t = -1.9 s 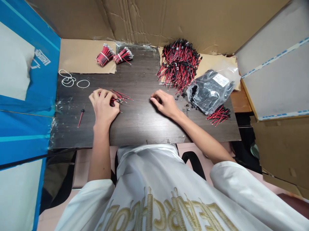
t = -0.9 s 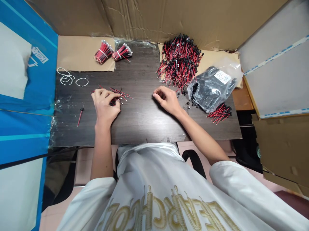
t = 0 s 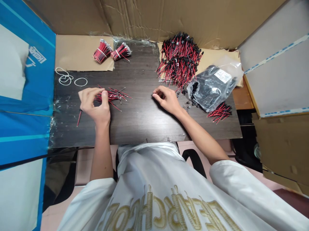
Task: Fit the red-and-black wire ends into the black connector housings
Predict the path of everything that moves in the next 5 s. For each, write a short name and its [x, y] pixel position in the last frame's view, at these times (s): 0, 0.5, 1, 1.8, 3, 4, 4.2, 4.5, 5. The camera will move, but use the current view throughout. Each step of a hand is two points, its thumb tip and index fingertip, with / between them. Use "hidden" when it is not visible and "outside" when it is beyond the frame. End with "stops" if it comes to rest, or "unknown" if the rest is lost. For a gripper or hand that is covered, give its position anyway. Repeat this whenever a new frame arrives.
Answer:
small black connector housing: [153, 95] [153, 95] [153, 95] [147, 101] stops
left hand: [106, 92]/[106, 92] [97, 89]/[98, 88] [92, 89]/[96, 88] [146, 102]/[143, 104] [150, 104]/[147, 107] stops
right hand: [151, 95]/[154, 96] [152, 94]/[154, 96] [152, 94]/[154, 96] [148, 104]/[149, 96] [149, 103]/[149, 100] stops

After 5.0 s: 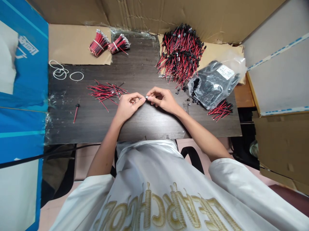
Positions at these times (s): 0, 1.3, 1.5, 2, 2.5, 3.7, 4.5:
small black connector housing: [147, 97] [146, 98] [145, 98] [153, 87] [153, 87] [147, 96] [148, 97]
thin black wire: hidden [143, 100] [143, 99] [144, 87] [144, 87] hidden hidden
thin red wire: hidden hidden hidden hidden [131, 106] [139, 101] [144, 97]
left hand: [147, 100]/[144, 103] [145, 100]/[142, 103] [145, 100]/[142, 104] [137, 102]/[135, 86] [138, 96]/[128, 82] [144, 97]/[135, 90] [143, 99]/[141, 95]
right hand: [146, 100]/[147, 98] [146, 100]/[146, 99] [144, 100]/[145, 100] [152, 90]/[153, 89] [152, 89]/[154, 89] [147, 96]/[148, 96] [147, 97]/[149, 98]

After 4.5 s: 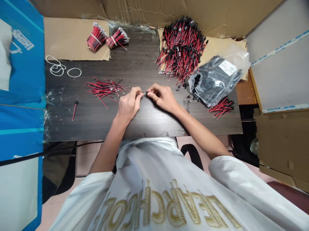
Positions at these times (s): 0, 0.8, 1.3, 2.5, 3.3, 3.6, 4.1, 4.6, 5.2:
small black connector housing: [147, 94] [147, 94] [148, 94] [147, 95] [147, 82] [150, 78] hidden hidden hidden
thin red wire: [143, 94] [144, 94] [145, 94] [144, 95] [141, 86] [144, 82] hidden hidden hidden
left hand: [142, 96]/[140, 92] [144, 96]/[143, 94] [144, 95]/[143, 93] [144, 96]/[145, 98] [140, 90]/[141, 90] [142, 92]/[144, 83] [129, 87]/[134, 86] [120, 90]/[123, 85] [119, 90]/[121, 84]
right hand: [146, 93]/[148, 95] [146, 94]/[148, 95] [147, 94]/[148, 95] [145, 96]/[148, 95] [147, 95]/[142, 87] [150, 92]/[142, 84] [193, 51]/[189, 51] [180, 79]/[177, 80] [182, 77]/[183, 75]

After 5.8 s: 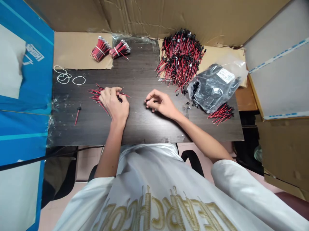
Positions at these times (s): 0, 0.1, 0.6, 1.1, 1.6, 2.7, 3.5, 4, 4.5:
thin black wire: hidden hidden [134, 98] [137, 102] [141, 100] stops
left hand: [120, 97]/[121, 91] [120, 97]/[121, 91] [135, 101]/[135, 101] [134, 96]/[134, 92] [142, 99]/[140, 97] [143, 99]/[142, 100] stops

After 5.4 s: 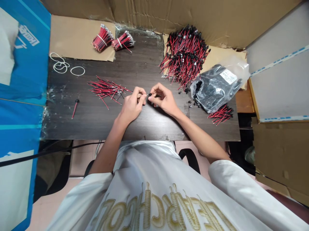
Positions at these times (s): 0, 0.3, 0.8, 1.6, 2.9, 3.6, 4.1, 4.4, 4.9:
small black connector housing: [150, 95] [148, 95] [149, 94] [149, 95] [148, 95] [148, 95] [151, 90] [155, 86] [155, 88]
thin black wire: [146, 96] [145, 96] [145, 95] [146, 95] [146, 95] [145, 95] [144, 90] [146, 82] [145, 83]
left hand: [146, 96]/[145, 96] [146, 96]/[146, 96] [147, 95]/[145, 96] [146, 96]/[145, 96] [147, 95]/[145, 97] [145, 95]/[144, 98] [142, 91]/[142, 89] [119, 90]/[115, 82] [119, 103]/[123, 102]
right hand: [147, 100]/[151, 95] [148, 99]/[150, 95] [148, 98]/[151, 94] [148, 97]/[150, 93] [148, 97]/[148, 94] [148, 98]/[149, 93] [150, 93]/[151, 91] [154, 87]/[157, 86] [153, 89]/[156, 87]

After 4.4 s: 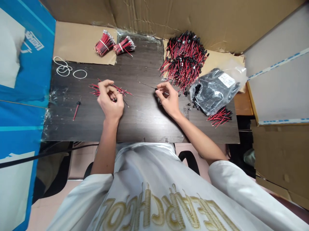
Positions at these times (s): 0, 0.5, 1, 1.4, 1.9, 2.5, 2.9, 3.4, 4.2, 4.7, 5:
small black connector housing: [156, 89] [155, 91] [155, 91] [153, 93] [147, 100] stops
thin black wire: [147, 85] [146, 86] [145, 87] [144, 91] hidden hidden hidden hidden hidden hidden hidden
thin red wire: hidden hidden hidden [130, 94] [141, 100] stops
left hand: [121, 92]/[117, 85] [121, 105]/[124, 104] [123, 104]/[126, 100] [126, 100]/[130, 98] [143, 101]/[143, 101] stops
right hand: [155, 90]/[157, 89] [154, 92]/[156, 89] [153, 91]/[156, 90] [152, 95]/[153, 92] [147, 103]/[147, 98] [147, 103]/[147, 98] stops

